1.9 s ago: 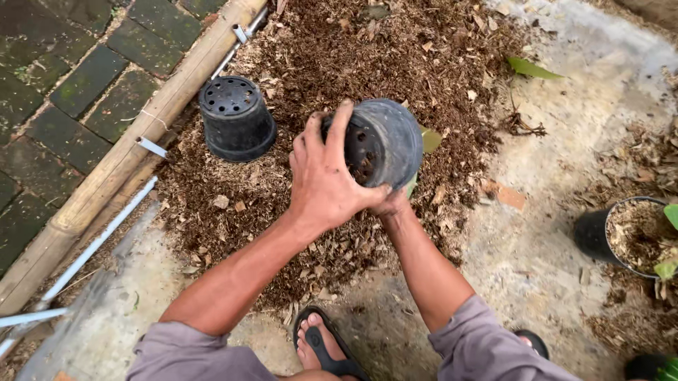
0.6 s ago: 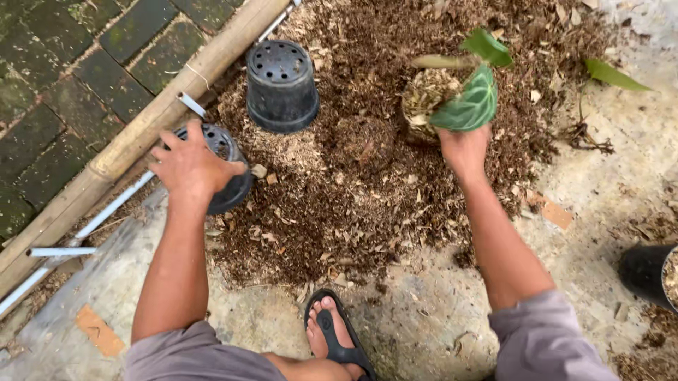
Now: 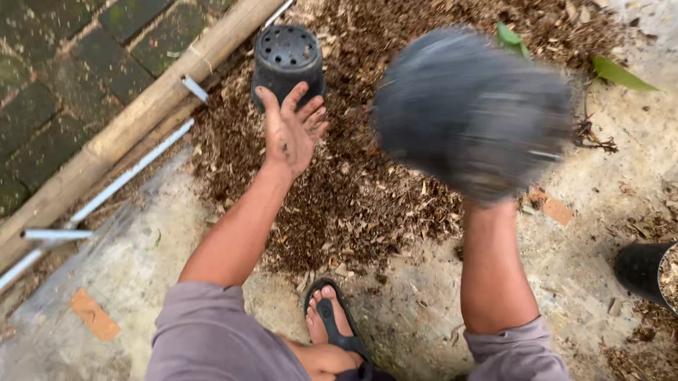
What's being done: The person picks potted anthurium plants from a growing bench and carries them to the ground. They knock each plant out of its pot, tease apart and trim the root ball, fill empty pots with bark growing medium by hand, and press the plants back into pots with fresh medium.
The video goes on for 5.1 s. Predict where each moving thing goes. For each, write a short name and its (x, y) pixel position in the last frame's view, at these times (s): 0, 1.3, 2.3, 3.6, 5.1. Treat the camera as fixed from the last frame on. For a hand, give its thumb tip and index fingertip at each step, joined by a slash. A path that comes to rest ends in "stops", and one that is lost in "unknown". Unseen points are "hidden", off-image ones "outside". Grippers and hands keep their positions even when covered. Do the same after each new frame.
black plastic pot: (471, 111) (413, 175) (255, 152) (127, 210) (127, 210)
black plastic pot: (287, 66) (241, 33) (255, 167) (171, 210) (171, 210)
anthurium with dark white-veined leaves: (512, 40) (512, 40) (512, 40) (365, 62) (365, 77)
left hand: (256, 90)/(303, 83) (194, 36)/(211, 12) (214, 162)/(210, 142) (358, 104)/(320, 101) (335, 86)/(336, 88)
right hand: (511, 111)/(470, 102) (457, 163)/(433, 155) (312, 192)/(312, 176) (380, 103)/(405, 84) (380, 131)/(398, 102)

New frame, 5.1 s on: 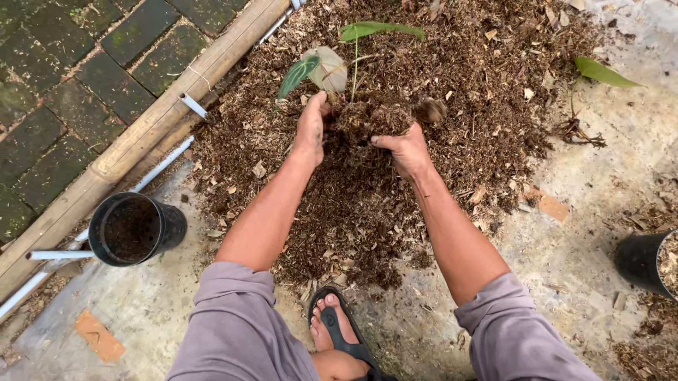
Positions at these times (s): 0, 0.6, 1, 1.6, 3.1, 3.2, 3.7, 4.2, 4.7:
anthurium with dark white-veined leaves: (355, 90) (347, 94) (356, 99) (317, 77) (366, 92) (363, 90) (372, 57) (336, 19) (283, 16)
left hand: (328, 100)/(329, 102) (353, 126)/(357, 106) (365, 125)/(355, 115) (340, 86)/(331, 89) (353, 84)/(347, 85) (354, 87)/(349, 90) (379, 84)/(363, 63) outside outside
right hand: (373, 140)/(389, 112) (384, 125)/(397, 91) (371, 137)/(392, 89) (422, 125)/(440, 97) (386, 141)/(388, 115) (388, 129)/(399, 108) (395, 104)/(395, 87) (440, 95)/(441, 81) (418, 127)/(413, 129)

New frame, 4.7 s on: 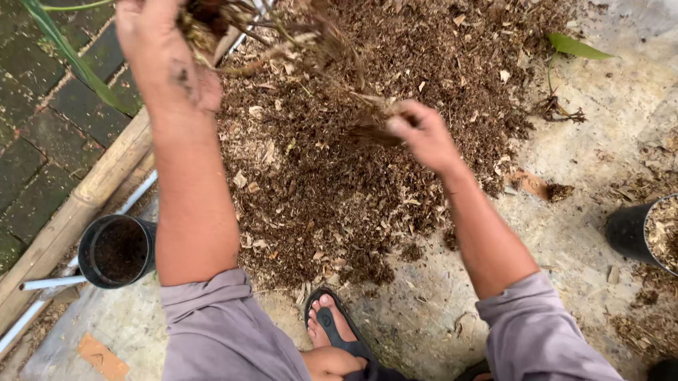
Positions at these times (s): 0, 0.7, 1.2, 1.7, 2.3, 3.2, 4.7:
anthurium with dark white-veined leaves: (217, 30) (241, 28) (302, 34) (313, 51) (291, 54) (244, 43) (228, 36)
left hand: outside outside outside (311, 48)/(311, 36) (275, 45)/(268, 42) (225, 12)/(210, 8) unknown
right hand: (387, 123)/(383, 125) (433, 160)/(431, 174) (427, 119)/(435, 89) (432, 131)/(430, 132) (471, 158)/(468, 171) (408, 170)/(399, 166) (369, 149)/(367, 147)

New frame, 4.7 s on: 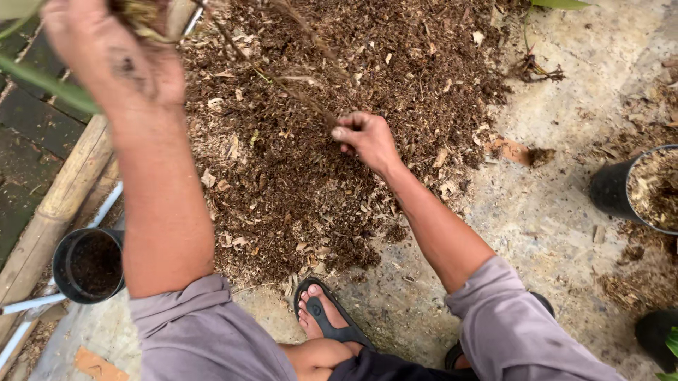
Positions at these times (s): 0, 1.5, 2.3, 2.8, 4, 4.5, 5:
black plastic pot: (636, 188) (636, 188) (636, 188) (636, 188) (325, 148) (348, 143) (86, 123)
anthurium with dark white-veined leaves: (143, 21) hidden outside outside (503, 15) stops
small anthurium with light green leaves: hidden outside outside outside (363, 108) (392, 151) (408, 90)
right hand: (338, 131)/(337, 129) (450, 119)/(446, 130) (519, 217)/(518, 203) (570, 221)/(563, 215) (387, 142)/(383, 125) (363, 134)/(329, 119) (452, 97)/(399, 73)

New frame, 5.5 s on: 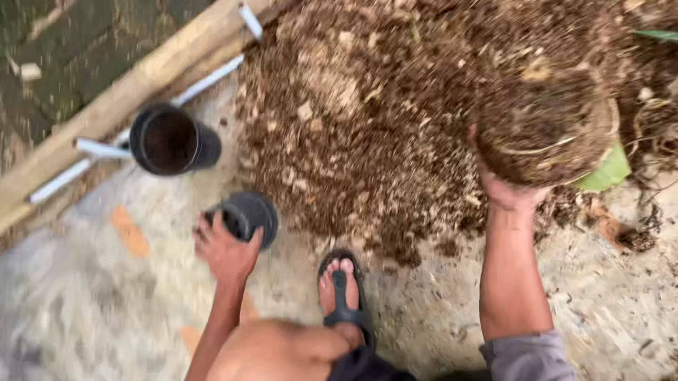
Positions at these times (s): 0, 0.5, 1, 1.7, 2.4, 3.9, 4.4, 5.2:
black plastic pot: (246, 219) (229, 217) stops
small anthurium with light green leaves: (551, 129) (534, 89) (448, 48) (440, 26) (428, 50) (458, 76) (478, 67) (404, 72)
left hand: (263, 230)/(211, 206) (401, 155)/(353, 63) (377, 67)/(393, 55) (396, 46)/(395, 36) (405, 81)/(389, 59) (412, 105)/(381, 75) (425, 99)/(423, 90) (423, 84)/(410, 67)
right hand: (576, 147)/(536, 112) (585, 84)/(536, 74) (436, 109)/(479, 34) (441, 93)/(479, 23) (434, 100)/(455, 52) (449, 94)/(466, 59) (477, 80)/(485, 57) (434, 94)/(440, 90)

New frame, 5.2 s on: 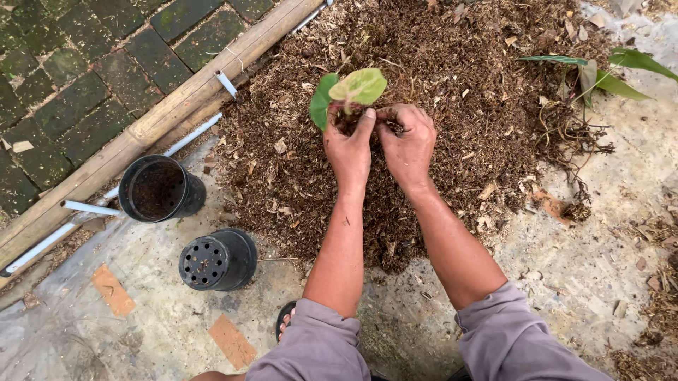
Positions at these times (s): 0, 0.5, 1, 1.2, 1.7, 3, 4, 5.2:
small anthurium with light green leaves: (353, 104) (337, 104) (351, 100) (346, 100) (350, 98) (368, 120) (358, 113) (366, 117)
left hand: (370, 113)/(358, 103) (334, 110)/(330, 103) (349, 113)/(330, 100) (348, 113)/(326, 100) (335, 113)/(335, 96) (366, 129)/(361, 114) (351, 120)/(348, 110) (365, 123)/(358, 109)
right hand: (380, 120)/(383, 116) (391, 125)/(397, 128) (376, 137)/(377, 124) (379, 140)/(377, 122) (385, 130)/(387, 125) (381, 134)/(384, 132) (426, 115)/(426, 119) (402, 140)/(398, 141)

